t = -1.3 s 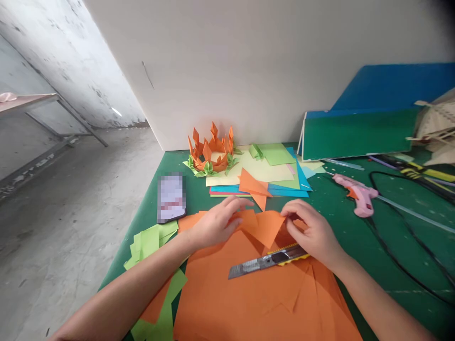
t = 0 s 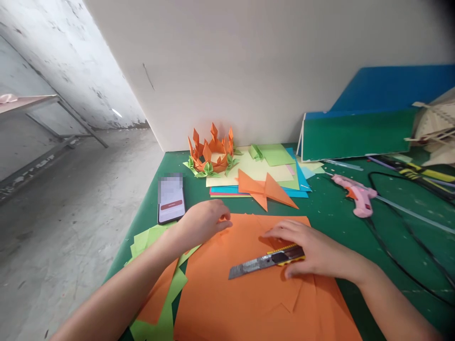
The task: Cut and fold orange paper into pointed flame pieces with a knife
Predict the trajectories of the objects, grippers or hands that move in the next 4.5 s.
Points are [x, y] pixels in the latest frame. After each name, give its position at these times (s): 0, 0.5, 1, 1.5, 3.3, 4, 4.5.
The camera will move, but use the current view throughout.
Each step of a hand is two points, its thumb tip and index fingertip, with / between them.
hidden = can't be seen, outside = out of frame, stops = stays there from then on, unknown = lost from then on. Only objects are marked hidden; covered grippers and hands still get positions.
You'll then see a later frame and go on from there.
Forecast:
yellow and black utility knife: [274, 260] [287, 215] [315, 231] stops
orange rectangular paper sheet: hidden hidden hidden hidden [274, 209] [275, 218] [272, 202]
left hand: [227, 219]/[224, 223] [242, 250]/[232, 227] [242, 247]/[233, 226] [242, 244]/[235, 226] [256, 228]/[250, 212] [264, 233]/[270, 236] [250, 209]/[252, 214]
right hand: [282, 273]/[264, 239] [289, 221]/[284, 212] [258, 240]/[249, 219] [248, 255]/[239, 229] [267, 241]/[250, 239] [267, 223]/[273, 230] [263, 233]/[270, 245]

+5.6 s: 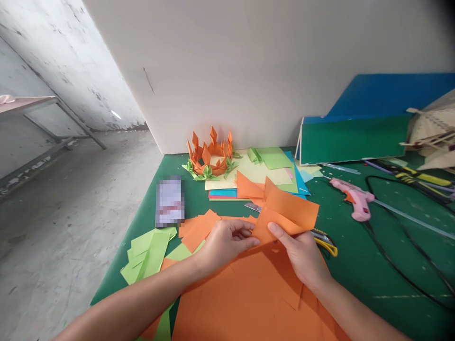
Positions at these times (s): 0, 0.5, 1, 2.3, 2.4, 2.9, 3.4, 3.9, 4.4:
orange rectangular paper sheet: [284, 216] [282, 217] [282, 217] [281, 217] [280, 217] [269, 207] [271, 207] [274, 206] [276, 206]
left hand: [260, 241]/[254, 236] [259, 239]/[255, 245] [259, 239]/[255, 245] [259, 240]/[265, 232] [260, 240]/[265, 230] [258, 234]/[259, 219] [260, 242]/[263, 218] [260, 241]/[264, 217] [250, 239]/[264, 217]
right hand: [271, 223]/[271, 218] [271, 224]/[270, 221] [271, 223]/[270, 219] [271, 222]/[271, 216] [271, 222]/[270, 221] [258, 235]/[261, 247] [261, 232]/[272, 247] [260, 236]/[263, 244] [272, 222]/[273, 231]

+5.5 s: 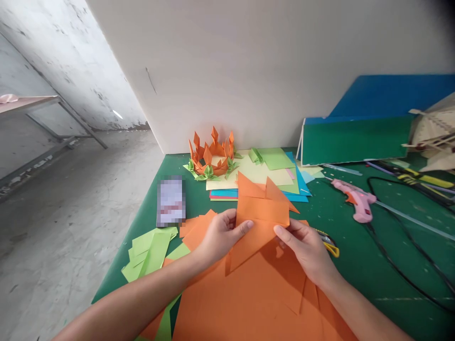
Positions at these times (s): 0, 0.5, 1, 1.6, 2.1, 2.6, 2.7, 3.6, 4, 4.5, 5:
orange rectangular paper sheet: [259, 224] [266, 223] [277, 213] [300, 202] [270, 216] [265, 243] [263, 244] [255, 246] [253, 237] [253, 234] [252, 232]
left hand: [256, 222]/[252, 221] [266, 242]/[263, 237] [264, 241]/[257, 246] [253, 217]/[251, 220] [264, 240]/[263, 237] [233, 228]/[247, 229] [228, 224]/[245, 229] [239, 228]/[244, 234] [243, 225]/[247, 233] [247, 232]/[239, 234] [246, 231]/[244, 232]
right hand: [274, 227]/[274, 231] [268, 231]/[268, 237] [277, 224]/[282, 235] [302, 212]/[304, 217] [274, 226]/[276, 238] [286, 230]/[282, 218] [283, 238]/[274, 237] [276, 258]/[265, 259] [269, 235]/[267, 241] [263, 230]/[264, 232] [264, 229]/[265, 227]

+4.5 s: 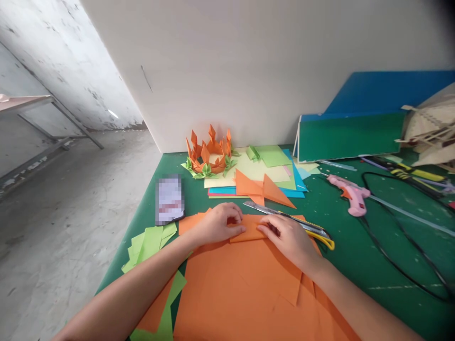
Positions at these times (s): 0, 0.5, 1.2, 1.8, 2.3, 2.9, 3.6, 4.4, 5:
left hand: [245, 228]/[237, 230] [243, 227]/[242, 228] [248, 229]/[254, 231] stops
right hand: [261, 225]/[261, 227] [261, 224]/[262, 223] [261, 225]/[264, 233] [270, 235]/[267, 238] [281, 240]/[268, 240] [280, 241]/[269, 241] [277, 238]/[262, 236] [277, 236]/[261, 234] [275, 243]/[264, 244]

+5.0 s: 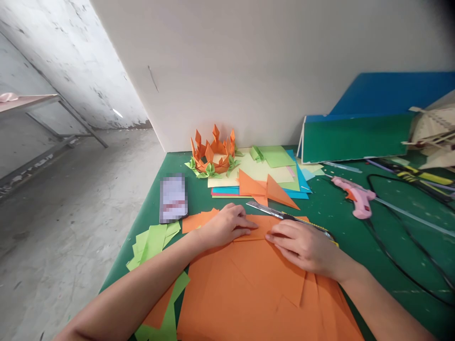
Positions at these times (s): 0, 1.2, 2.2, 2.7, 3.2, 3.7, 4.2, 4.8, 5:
orange rectangular paper sheet: [259, 229] [250, 233] [243, 234] [240, 236] [240, 237] [240, 237] [238, 237] [237, 239] [239, 236]
left hand: [251, 230]/[258, 229] [249, 225]/[259, 228] [246, 225]/[253, 230] [243, 223]/[255, 223] [244, 227]/[257, 223] [244, 228]/[256, 226] [238, 223]/[256, 226] [242, 226]/[256, 226] [242, 227]/[256, 226]
right hand: [279, 243]/[267, 244] [264, 250]/[252, 240] [253, 252]/[240, 244] [254, 253]/[241, 234] [256, 253]/[241, 237] [251, 254]/[237, 243] [252, 253]/[238, 238] [254, 253]/[237, 239] [251, 256]/[235, 241]

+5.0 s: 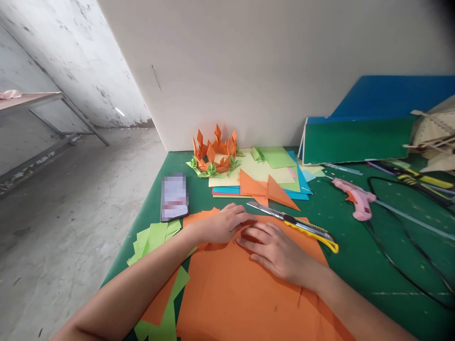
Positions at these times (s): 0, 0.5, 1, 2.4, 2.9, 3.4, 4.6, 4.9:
yellow and black utility knife: [294, 223] [294, 223] [294, 223] [294, 223] [294, 223] [283, 217] [305, 234] [305, 231]
orange rectangular paper sheet: [240, 235] [242, 233] [252, 234] [254, 233] [253, 233] [258, 230] stops
left hand: [243, 226]/[256, 226] [241, 227]/[254, 230] [241, 225]/[254, 229] [250, 235]/[258, 231] [254, 241]/[255, 231] [251, 241]/[255, 230] [253, 247]/[248, 233] [251, 242]/[250, 228]
right hand: [251, 255]/[235, 239] [248, 257]/[232, 245] [275, 243]/[270, 254] [277, 242]/[259, 240] [264, 246]/[253, 244] [289, 237]/[285, 245] [299, 235]/[280, 229] [303, 232]/[284, 225]

